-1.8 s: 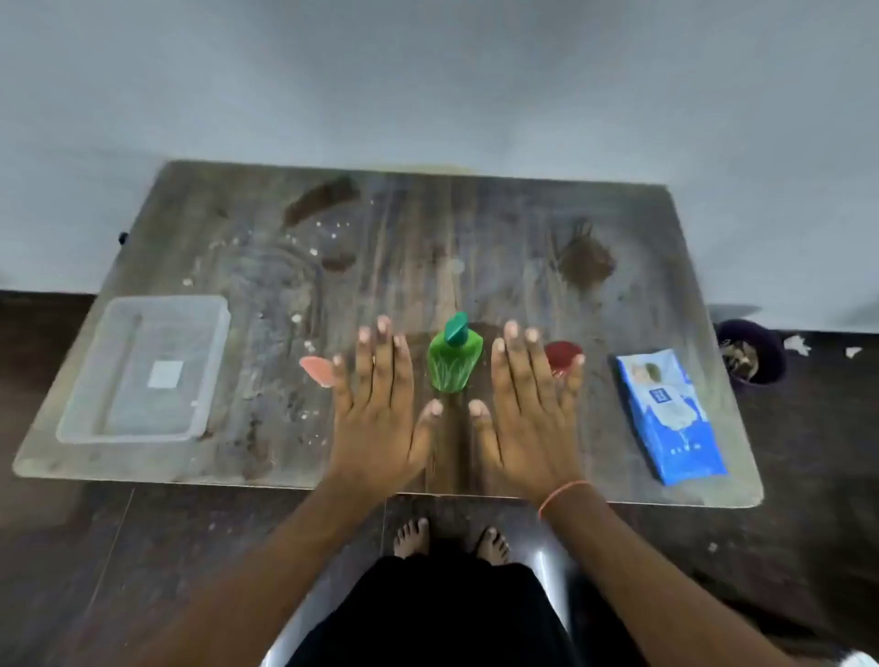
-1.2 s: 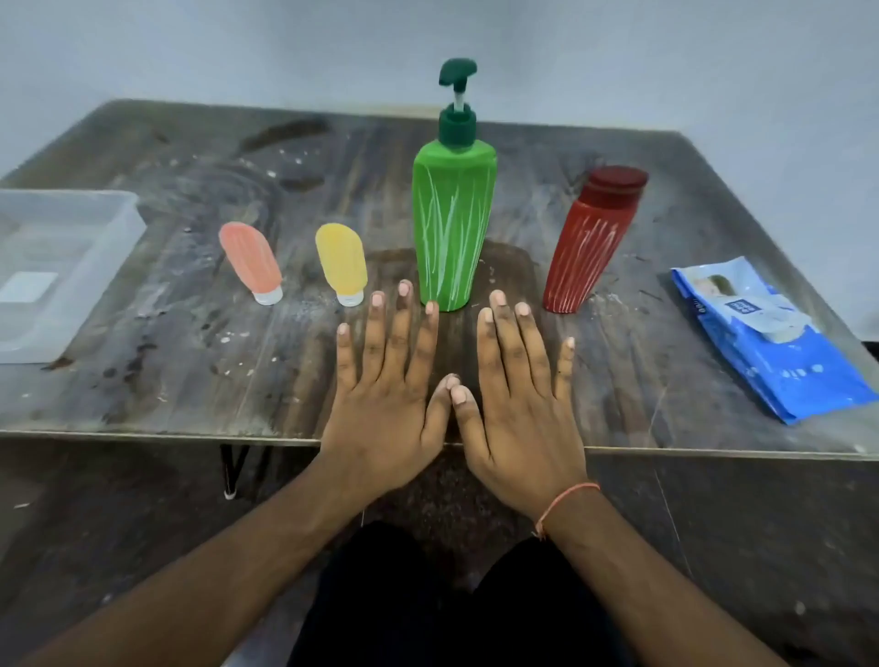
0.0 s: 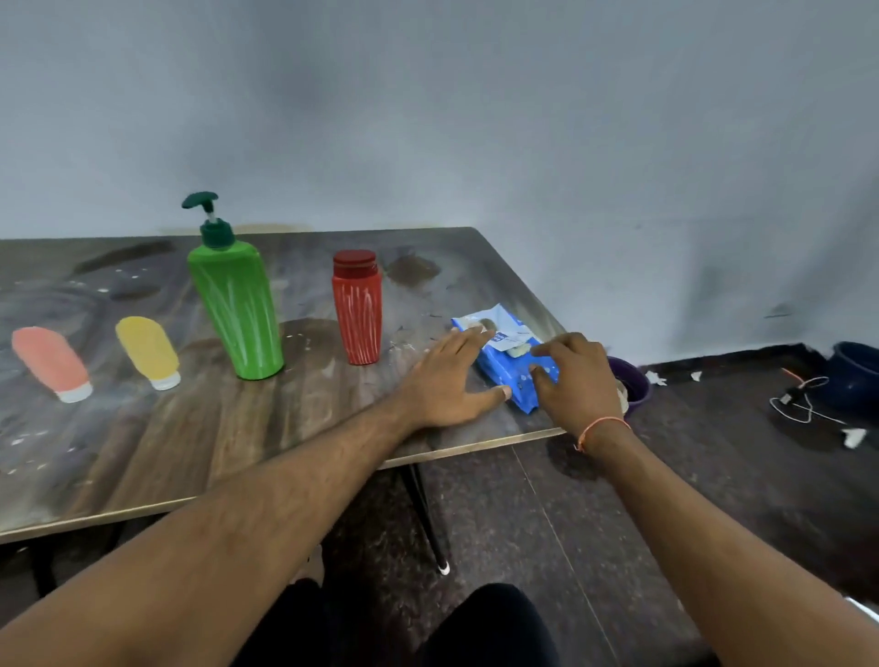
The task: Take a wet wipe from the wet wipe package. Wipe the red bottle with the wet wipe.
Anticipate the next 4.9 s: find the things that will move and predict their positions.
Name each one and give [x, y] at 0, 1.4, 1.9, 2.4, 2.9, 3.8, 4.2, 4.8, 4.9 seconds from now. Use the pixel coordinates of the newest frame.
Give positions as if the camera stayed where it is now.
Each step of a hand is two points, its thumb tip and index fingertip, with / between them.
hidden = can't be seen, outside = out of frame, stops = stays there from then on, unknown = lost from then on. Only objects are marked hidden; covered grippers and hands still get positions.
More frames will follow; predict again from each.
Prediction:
red bottle: [358, 308] [358, 308] [358, 308] [358, 308] [358, 308] [362, 313] [342, 333] [331, 347] [332, 347]
white wet wipe: hidden [524, 364] [493, 358] [426, 345] [394, 357] [384, 346] [372, 365] [358, 376] [367, 369]
left hand: [507, 388]/[489, 328] [524, 386]/[492, 338] [498, 370]/[503, 351] [422, 354]/[426, 344] [346, 361]/[324, 335] [339, 329]/[344, 310] [322, 328]/[341, 330] [284, 317]/[358, 330] [293, 317]/[366, 332]
right hand: [538, 371]/[535, 355] [545, 364]/[545, 360] [512, 347]/[511, 345] [428, 344]/[432, 336] [397, 356]/[400, 349] [388, 340]/[385, 331] [379, 360]/[370, 350] [362, 369]/[352, 360] [373, 364]/[366, 355]

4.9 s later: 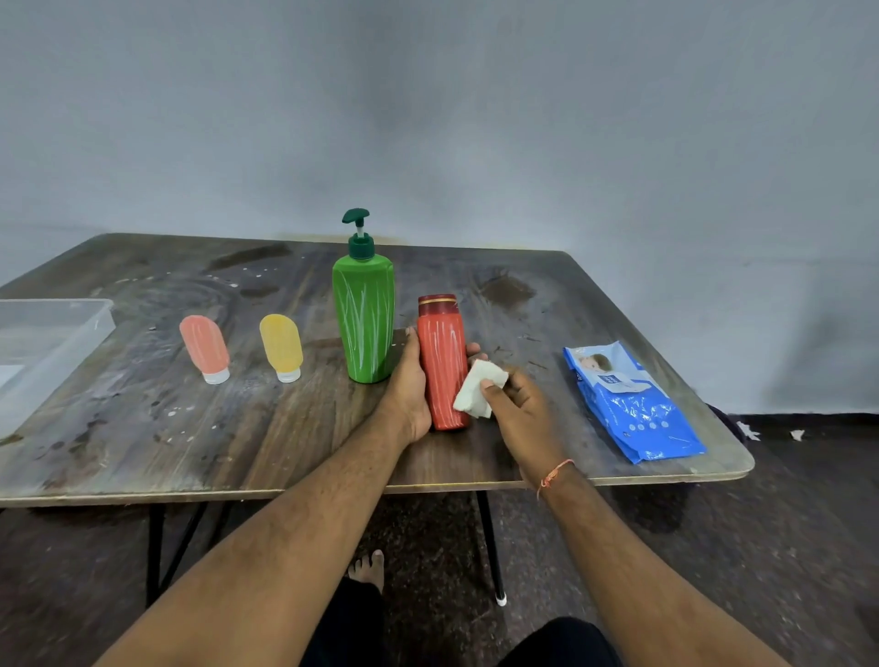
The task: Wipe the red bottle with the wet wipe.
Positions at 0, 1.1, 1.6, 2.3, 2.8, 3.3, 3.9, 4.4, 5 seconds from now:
white wet wipe: [479, 388] [448, 408] [440, 416] [449, 412] [442, 408] [445, 407] [453, 419] [452, 416] [455, 394]
right hand: [484, 383]/[480, 373] [458, 419]/[454, 407] [448, 425]/[443, 410] [452, 413]/[450, 399] [449, 416]/[440, 394] [449, 416]/[441, 399] [465, 422]/[448, 417] [463, 417]/[450, 414] [471, 409]/[454, 386]

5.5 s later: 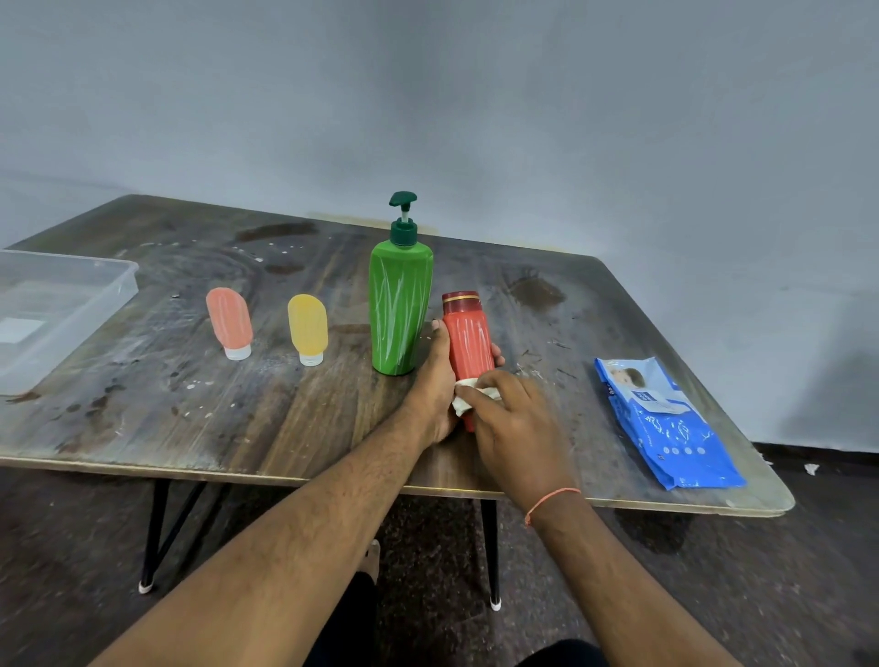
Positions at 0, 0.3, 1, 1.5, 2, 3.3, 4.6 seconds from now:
white wet wipe: [467, 395] [474, 412] [476, 377] [479, 374] [470, 373] [485, 361] [475, 358]
right hand: [481, 405]/[465, 391] [488, 418]/[471, 411] [494, 390]/[477, 370] [497, 386]/[482, 367] [485, 384]/[469, 370] [502, 366]/[486, 352] [490, 365]/[472, 357]

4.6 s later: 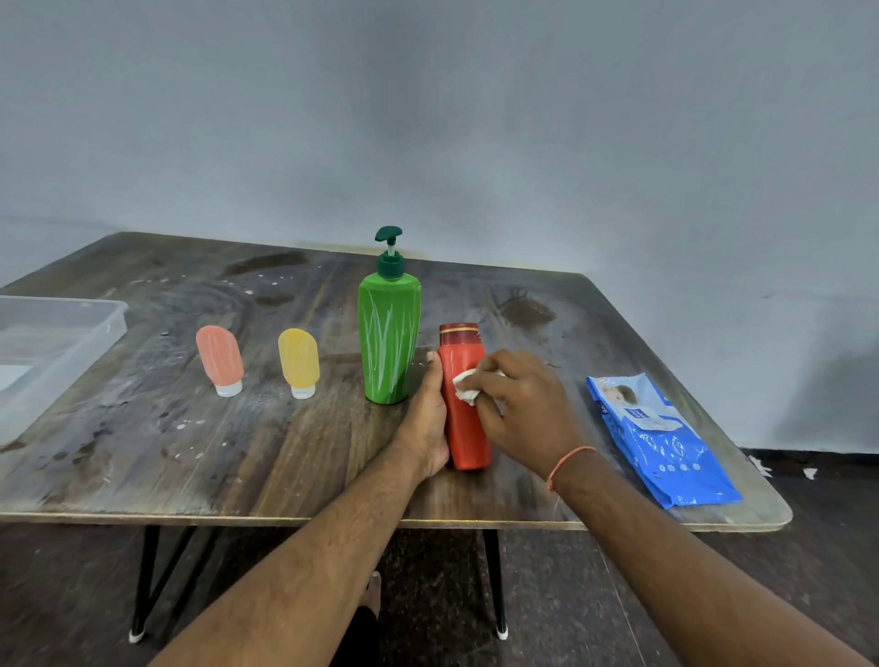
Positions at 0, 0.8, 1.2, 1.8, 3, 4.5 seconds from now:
white wet wipe: [466, 385] [447, 355] [460, 361] [468, 421] [482, 470] [481, 343]
right hand: [481, 392]/[463, 384] [462, 359]/[447, 359] [475, 364]/[461, 360] [479, 428]/[460, 423] [506, 472]/[479, 470] [493, 349]/[478, 335]

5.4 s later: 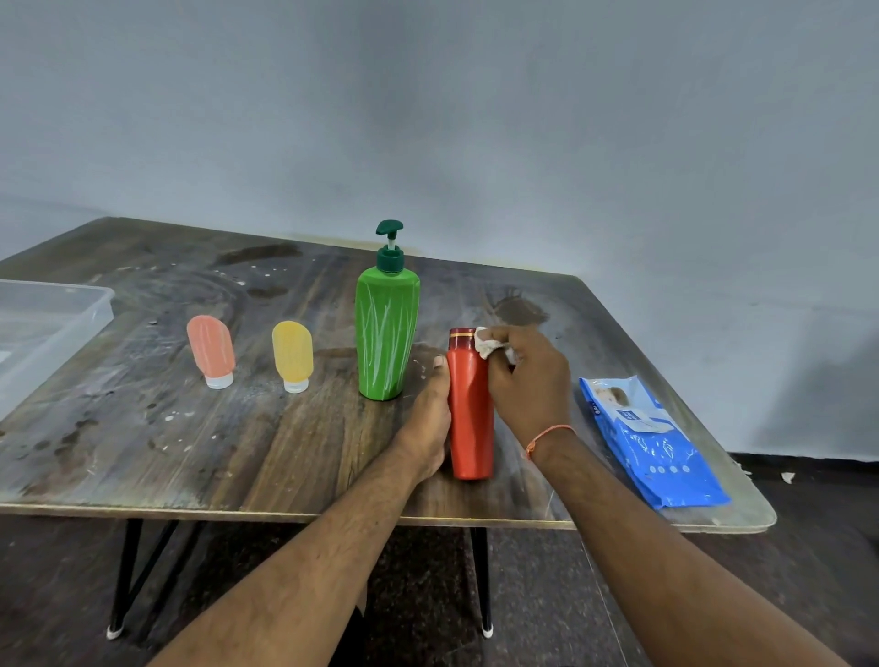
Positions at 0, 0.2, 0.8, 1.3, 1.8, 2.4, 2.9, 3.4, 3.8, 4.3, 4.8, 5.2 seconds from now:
red bottle: [470, 404] [469, 403] [469, 401] [467, 401] [480, 405] [511, 409] [492, 400] [444, 411] [461, 476] [455, 426] [459, 416] [457, 411]
white wet wipe: [489, 344] [497, 341] [468, 336] [473, 334] [490, 349] [556, 355] [519, 352] [448, 349] [417, 374] [453, 361] [453, 460] [448, 428]
left hand: [439, 359]/[480, 374] [436, 358]/[482, 375] [439, 359]/[481, 370] [436, 361]/[479, 369] [476, 361]/[466, 342] [535, 390]/[527, 335] [478, 350]/[508, 362] [399, 365]/[450, 360] [449, 392]/[459, 383] [419, 356]/[477, 368] stops
right hand: [499, 351]/[484, 335] [498, 340]/[491, 332] [487, 342]/[471, 324] [487, 344]/[476, 323] [502, 362]/[490, 334] [554, 361]/[550, 341] [523, 367]/[516, 334] [456, 366]/[450, 338] [440, 396]/[418, 362] [469, 383]/[458, 352] [475, 478]/[453, 450] [469, 442]/[450, 417]

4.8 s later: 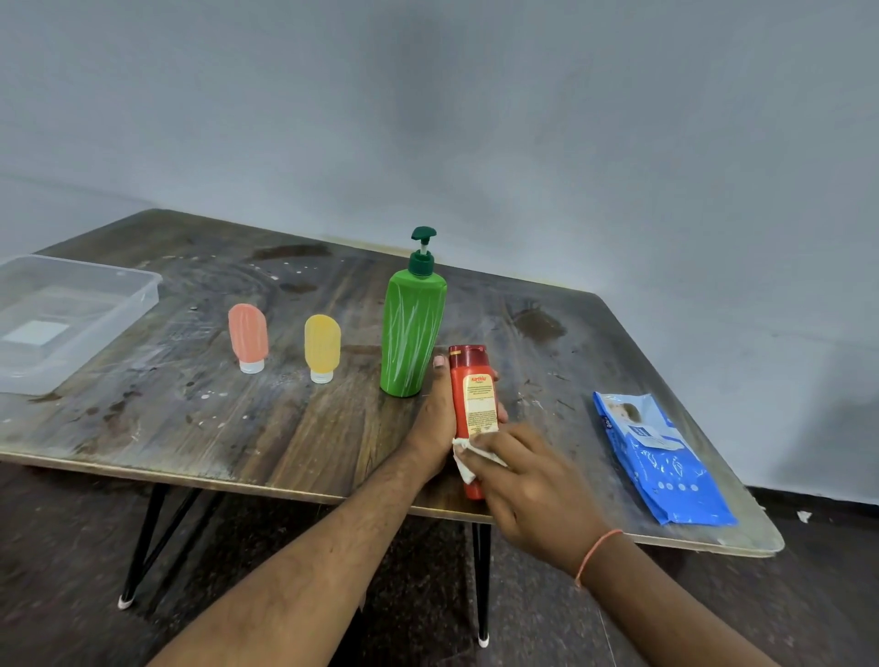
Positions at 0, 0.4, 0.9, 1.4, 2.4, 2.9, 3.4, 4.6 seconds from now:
red bottle: [475, 417] [473, 412] [475, 409] [483, 412] [461, 403] [460, 412] [458, 415] [449, 413]
white wet wipe: [467, 457] [465, 426] [469, 455] [476, 484] [471, 477] [477, 391] [490, 428] [482, 490]
left hand: [439, 355]/[496, 381] [439, 353]/[492, 378] [443, 354]/[494, 381] [452, 355]/[501, 381] [418, 347]/[481, 371] stops
right hand: [487, 475]/[468, 447] [484, 441]/[466, 416] [486, 471]/[466, 447] [498, 501]/[477, 480] [495, 483]/[472, 461] [488, 400]/[479, 381] [492, 438]/[488, 418] [496, 500]/[481, 481]

